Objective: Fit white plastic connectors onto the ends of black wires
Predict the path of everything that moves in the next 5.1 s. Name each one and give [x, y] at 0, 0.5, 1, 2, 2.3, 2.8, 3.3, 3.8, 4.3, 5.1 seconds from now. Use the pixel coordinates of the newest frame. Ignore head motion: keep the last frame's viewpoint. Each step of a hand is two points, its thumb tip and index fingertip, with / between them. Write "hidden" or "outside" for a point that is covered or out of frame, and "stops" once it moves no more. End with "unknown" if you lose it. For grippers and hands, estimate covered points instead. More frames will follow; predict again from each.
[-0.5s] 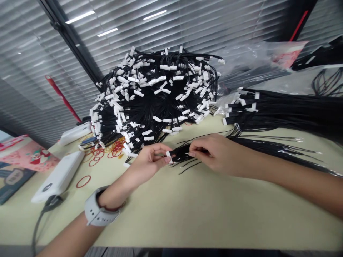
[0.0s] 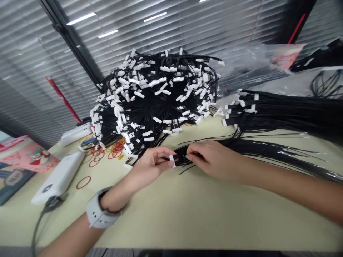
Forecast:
right hand: [190, 155]/[192, 163] [189, 155]/[190, 162] [187, 158]/[187, 164] [187, 157]/[189, 162] [189, 153]/[192, 159] [189, 157]/[191, 162] [188, 157]/[190, 162] [187, 159]/[189, 164] [185, 160]/[185, 166] [183, 161]/[178, 157]

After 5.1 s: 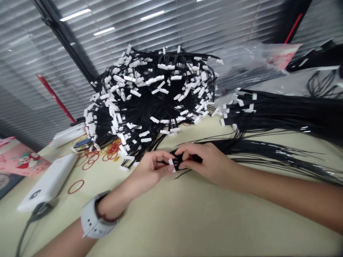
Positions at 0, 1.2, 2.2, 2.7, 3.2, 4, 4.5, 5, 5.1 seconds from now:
white plastic connector: [172, 166] [173, 168] [172, 159] [173, 164] [174, 165] [177, 168] [169, 160] [155, 147] [156, 147]
bunch of black wires: [249, 149] [251, 147] [262, 146] [256, 147] [253, 148] [252, 146] [258, 148] [242, 146] [241, 148]
left hand: [180, 169]/[177, 163] [178, 172]/[177, 165] [178, 160]/[176, 158] [179, 165]/[178, 159] [181, 165]/[179, 159] [183, 170]/[180, 163] [171, 159]/[177, 156] [156, 147]/[163, 146] [152, 146]/[160, 146]
right hand: [182, 164]/[177, 159] [181, 163]/[176, 159] [183, 155]/[173, 154] [185, 159]/[177, 152] [184, 158]/[178, 140] [183, 161]/[174, 148] [187, 152]/[181, 157] [190, 168]/[192, 173] [188, 167]/[187, 168]

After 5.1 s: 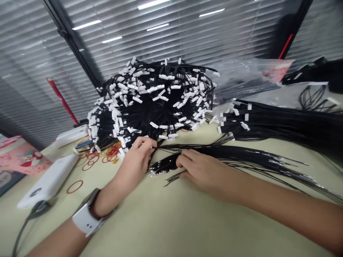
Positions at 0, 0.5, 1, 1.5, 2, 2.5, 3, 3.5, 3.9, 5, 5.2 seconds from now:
white plastic connector: [154, 150] [155, 149] [161, 158] [166, 162] [166, 162] [167, 162] [168, 163] [169, 166] [170, 169] [170, 164] [167, 161]
left hand: [150, 149]/[158, 149] [157, 144]/[154, 143] [165, 158]/[164, 152] [170, 163]/[171, 154] [170, 162]/[170, 155] [171, 164]/[171, 157] [172, 164]/[172, 158] [174, 167]/[174, 162] [174, 171]/[176, 165] [172, 166]/[175, 157] [171, 163]/[173, 154]
right hand: [183, 171]/[182, 171] [190, 167]/[185, 175] [184, 160]/[183, 166] [184, 157]/[184, 163] [183, 157]/[185, 166] [184, 159]/[187, 167] [184, 160]/[186, 168] [183, 163]/[184, 170] [180, 165]/[181, 172] [183, 157]/[176, 150] [183, 160]/[178, 161]

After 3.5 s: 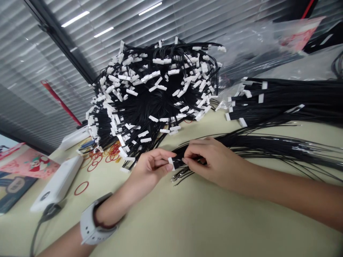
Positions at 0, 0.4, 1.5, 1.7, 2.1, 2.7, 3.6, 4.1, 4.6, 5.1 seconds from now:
white plastic connector: [171, 163] [174, 167] [173, 161] [169, 158] [166, 154] [165, 154] [169, 157] [170, 160] [171, 163] [171, 164]
left hand: [178, 165]/[177, 158] [178, 169]/[180, 161] [176, 163]/[178, 153] [174, 160]/[176, 150] [172, 157]/[171, 147] [170, 155]/[170, 146] [173, 159]/[175, 150] [175, 161]/[177, 153] [175, 164]/[178, 156] [175, 166]/[179, 157]
right hand: [188, 159]/[189, 166] [184, 162]/[186, 169] [187, 152]/[178, 146] [187, 157]/[182, 158] [206, 162]/[197, 170] [190, 151]/[192, 156] [190, 152]/[194, 160] [190, 155]/[195, 162] [188, 156]/[195, 164] [187, 153]/[192, 161]

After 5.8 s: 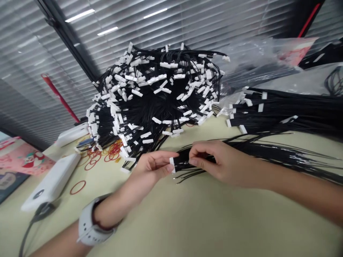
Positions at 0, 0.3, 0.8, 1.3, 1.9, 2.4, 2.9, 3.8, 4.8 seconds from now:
left hand: [177, 166]/[179, 156] [177, 164]/[178, 154] [178, 165]/[180, 155] [180, 169]/[181, 158] [181, 170]/[182, 159] [181, 171]/[182, 160] [180, 168]/[181, 158] [174, 160]/[175, 150] [176, 161]/[176, 151]
right hand: [190, 160]/[197, 168] [193, 159]/[196, 166] [191, 158]/[195, 166] [192, 162]/[194, 169] [189, 162]/[190, 170] [189, 169]/[193, 173] [187, 164]/[189, 171] [188, 157]/[186, 163] [189, 158]/[192, 167]

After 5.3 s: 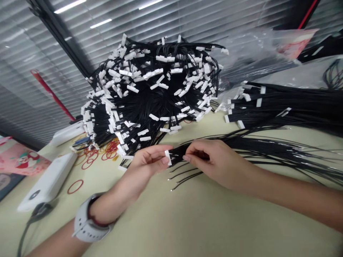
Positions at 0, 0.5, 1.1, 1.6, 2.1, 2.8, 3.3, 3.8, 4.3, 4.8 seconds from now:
left hand: [172, 159]/[172, 148] [173, 158]/[173, 147] [173, 159]/[174, 148] [174, 158]/[175, 146] [176, 162]/[177, 147] [177, 165]/[178, 148] [179, 167]/[180, 151] [179, 166]/[180, 150] [178, 163]/[179, 151] [176, 160]/[176, 150]

